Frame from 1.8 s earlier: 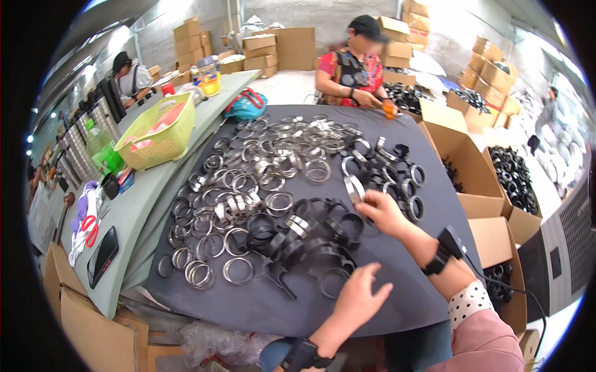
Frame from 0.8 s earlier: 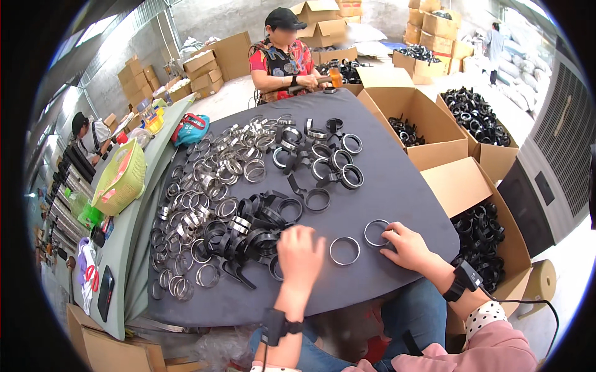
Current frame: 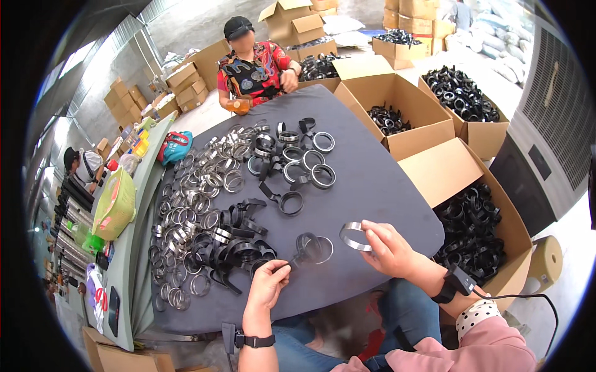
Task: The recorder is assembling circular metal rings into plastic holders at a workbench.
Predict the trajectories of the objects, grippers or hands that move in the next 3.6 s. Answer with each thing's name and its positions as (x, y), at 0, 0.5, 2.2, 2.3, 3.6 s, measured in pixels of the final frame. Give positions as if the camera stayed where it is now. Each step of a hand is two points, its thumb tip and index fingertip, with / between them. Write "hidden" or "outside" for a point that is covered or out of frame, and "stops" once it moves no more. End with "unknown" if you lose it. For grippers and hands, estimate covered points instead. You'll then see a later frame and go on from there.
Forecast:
silver metal ring: (356, 236) (368, 254) stops
black plastic holder: (308, 247) (333, 259) (355, 287) (356, 290) (484, 349)
black plastic holder: hidden (265, 272) (265, 272) (265, 272) (251, 267)
left hand: (287, 267)/(285, 263) (301, 273)/(299, 270) (330, 278)/(333, 279) (332, 279)/(335, 280) (251, 258)/(237, 255)
right hand: (366, 248)/(364, 232) (369, 269)/(389, 231) (347, 283)/(337, 267) (346, 282)/(337, 270) (506, 328)/(507, 321)

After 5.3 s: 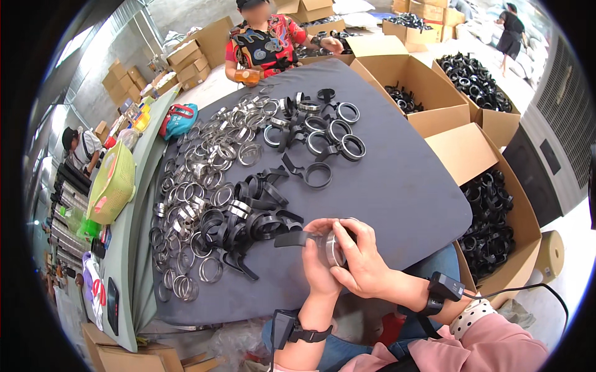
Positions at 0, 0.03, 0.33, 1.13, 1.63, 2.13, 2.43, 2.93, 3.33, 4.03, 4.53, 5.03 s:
silver metal ring: (334, 249) (333, 250) (332, 247) (340, 248) (360, 198) (347, 152) stops
silver metal ring: (349, 233) (349, 233) (349, 233) (349, 233) (349, 233) (349, 233) (349, 233) (349, 231) (344, 237) (325, 249) (323, 250) (317, 243)
black plastic holder: (322, 246) (321, 246) (322, 246) (331, 247) (355, 196) (344, 154) stops
black plastic holder: hidden hidden hidden hidden (269, 194) (269, 194) (289, 186) (293, 239) (298, 243) (308, 248) (307, 247) (302, 242)
left hand: (304, 239)/(326, 223) (304, 239)/(326, 221) (308, 239)/(330, 215) (331, 244)/(341, 216) (326, 229)/(316, 215) (324, 231)/(312, 218) (318, 230)/(311, 220) (268, 230)/(281, 224) (279, 229)/(291, 224) (287, 236)/(317, 224) (291, 240)/(318, 218) (293, 236)/(298, 217)
right hand: (332, 269)/(337, 223) (332, 269)/(336, 223) (334, 268)/(335, 223) (341, 269)/(342, 227) (361, 213)/(363, 180) (299, 183)/(299, 157) (307, 182)/(304, 172) (355, 240)/(357, 204) (350, 257)/(343, 216) (329, 270)/(323, 230) (328, 269)/(321, 232) (325, 253)/(312, 222)

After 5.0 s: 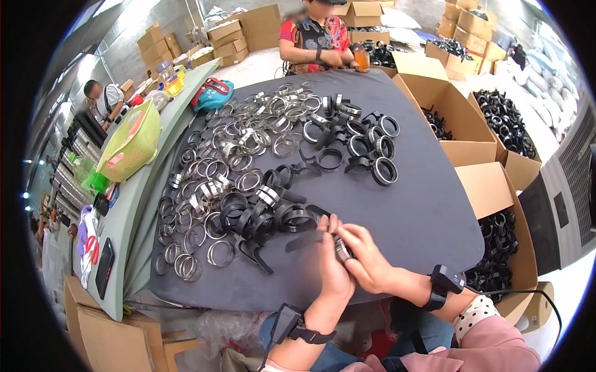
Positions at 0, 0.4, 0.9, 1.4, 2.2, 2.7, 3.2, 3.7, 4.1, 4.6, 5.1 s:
silver metal ring: (342, 248) (359, 213) (376, 175) stops
black plastic holder: (333, 245) (357, 170) (374, 176) stops
black plastic holder: (282, 176) (282, 176) (300, 157) (280, 216) (257, 212) (324, 215) (290, 218) (355, 236) (376, 249) (376, 249) (371, 249)
silver metal ring: hidden hidden hidden hidden (317, 218) (364, 238) (400, 229) (409, 251) (418, 255) (413, 251) (385, 245)
silver metal ring: hidden hidden hidden hidden (320, 218) (355, 235) (315, 251) stops
left hand: (322, 237)/(328, 218) (332, 235)/(325, 222) (326, 231)/(318, 219) (317, 232)/(314, 226) (298, 225)/(288, 220) (353, 238)/(339, 229) (310, 242)/(296, 230) (363, 264)/(352, 255) (366, 270)/(352, 252) (364, 270)/(351, 252) (364, 269)/(354, 262)
right hand: (349, 260)/(344, 226) (353, 181)/(350, 159) (327, 184)/(333, 173) (299, 180)/(300, 179) (328, 208)/(328, 201) (372, 245)/(371, 237) (418, 219)/(409, 218) (418, 269)/(412, 264) (405, 268)/(418, 238) (404, 262)/(405, 235) (379, 261)/(376, 228)

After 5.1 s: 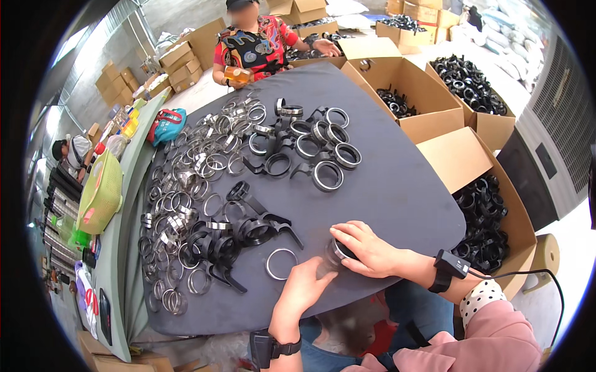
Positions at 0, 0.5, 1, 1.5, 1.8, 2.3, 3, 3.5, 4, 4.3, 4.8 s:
black plastic holder: (333, 254) (329, 259) (330, 258) (332, 260) (329, 221) (333, 191) stops
silver metal ring: (342, 249) (333, 256) (335, 255) (336, 256) (337, 216) (335, 190) stops
silver metal ring: (281, 264) (281, 264) (281, 264) (281, 264) (281, 264) (281, 264) (281, 264) (293, 270) (305, 275) (358, 251) (386, 259)
black plastic holder: hidden (255, 232) (255, 232) (255, 232) (255, 232) (263, 235) (293, 242) (291, 254) (253, 244) (313, 253) (332, 252)
left hand: (335, 274)/(323, 267) (337, 274)/(328, 266) (339, 276)/(329, 267) (343, 273)/(330, 267) (323, 258)/(302, 241) (306, 261)/(292, 256) (280, 246)/(300, 240) (316, 274)/(299, 247) (278, 256)/(265, 243) (328, 276)/(313, 258) (338, 273)/(320, 266)
right hand: (346, 263)/(334, 230) (342, 271)/(328, 240) (345, 269)/(332, 239) (345, 271)/(330, 237) (348, 225)/(338, 194) (302, 225)/(294, 211) (336, 263)/(332, 254) (319, 282)/(312, 279) (316, 293)/(298, 261) (371, 263)/(356, 243) (392, 270)/(373, 232)

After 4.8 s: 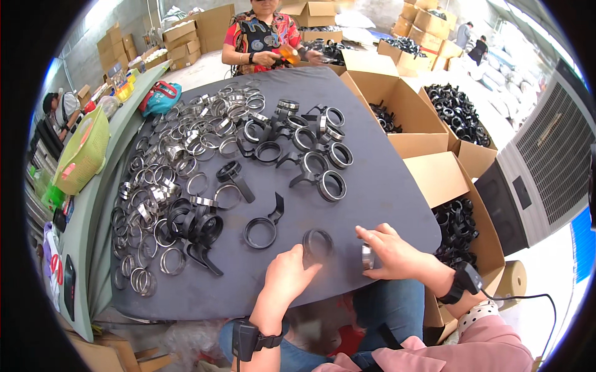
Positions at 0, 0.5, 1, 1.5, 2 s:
silver metal ring: (367, 258) (348, 244) (324, 250) (320, 249) (331, 190)
black plastic holder: (318, 245) (321, 246) (318, 251) (315, 252) (318, 195)
left hand: (318, 267)/(300, 259) (320, 271)/(307, 262) (320, 268)/(310, 264) (323, 265)/(315, 263) (293, 237)/(271, 209)
right hand: (372, 270)/(358, 230) (349, 254)/(339, 230) (325, 266)/(317, 232) (324, 265)/(316, 231) (329, 202)/(325, 176)

